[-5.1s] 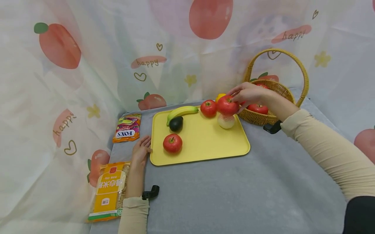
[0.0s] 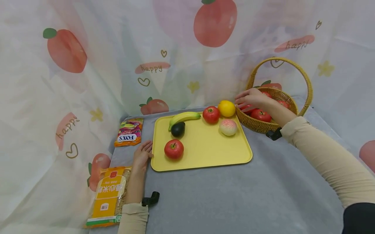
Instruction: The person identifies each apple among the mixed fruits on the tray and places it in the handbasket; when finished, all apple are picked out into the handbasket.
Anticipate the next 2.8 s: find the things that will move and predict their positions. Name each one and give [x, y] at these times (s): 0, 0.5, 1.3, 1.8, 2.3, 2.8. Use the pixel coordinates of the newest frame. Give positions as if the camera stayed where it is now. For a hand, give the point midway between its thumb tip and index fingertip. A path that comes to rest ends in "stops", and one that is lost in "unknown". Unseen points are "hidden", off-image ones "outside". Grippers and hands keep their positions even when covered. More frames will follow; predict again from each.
red apple: [211, 115] [211, 115] [207, 118] [201, 125] [199, 126] [201, 123]
right hand: [241, 101] [227, 107] [217, 111] [207, 118] [205, 120] [208, 117]

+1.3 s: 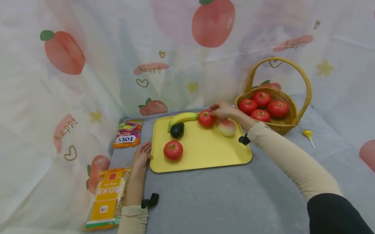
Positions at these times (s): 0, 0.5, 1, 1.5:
red apple: [206, 119] [201, 125] [198, 127] [201, 124]
right hand: [216, 111] [206, 119] [204, 121] [207, 118]

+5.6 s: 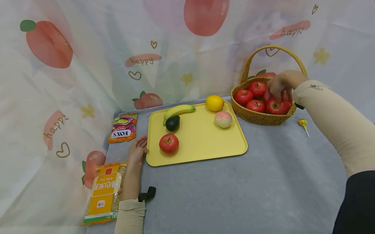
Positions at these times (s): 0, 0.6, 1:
right hand: [279, 99] [271, 94] [255, 91]

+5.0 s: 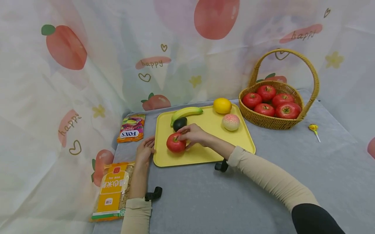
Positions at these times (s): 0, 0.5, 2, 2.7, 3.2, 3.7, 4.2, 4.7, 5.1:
red apple: [176, 143] [180, 137] [196, 126] [204, 122] [208, 119] [212, 117] [217, 116] [220, 115] [222, 114]
right hand: [184, 136] [188, 131] [204, 119] [212, 116] [216, 113] [221, 112] [226, 110] [229, 109] [232, 109]

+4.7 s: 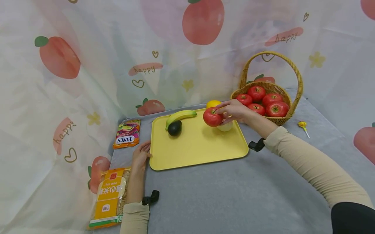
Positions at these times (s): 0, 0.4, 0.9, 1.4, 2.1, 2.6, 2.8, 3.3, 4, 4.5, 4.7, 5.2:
red apple: [213, 117] [215, 116] [218, 114] [222, 112] [227, 109] [231, 107] [233, 106] [239, 105] [243, 103] [245, 102] [246, 102] [251, 100]
right hand: [221, 110] [224, 110] [227, 108] [231, 106] [237, 103] [241, 100] [242, 99] [248, 98] [252, 96] [255, 94] [256, 94] [260, 93]

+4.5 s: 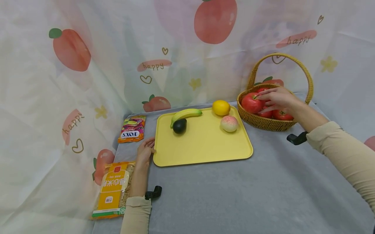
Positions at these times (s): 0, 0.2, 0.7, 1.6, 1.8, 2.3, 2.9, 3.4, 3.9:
red apple: [253, 103] [253, 103] [258, 102] [261, 99] [262, 99] [264, 98] stops
right hand: [263, 96] [264, 96] [268, 95] [270, 93] [271, 93] [274, 92] [276, 92] stops

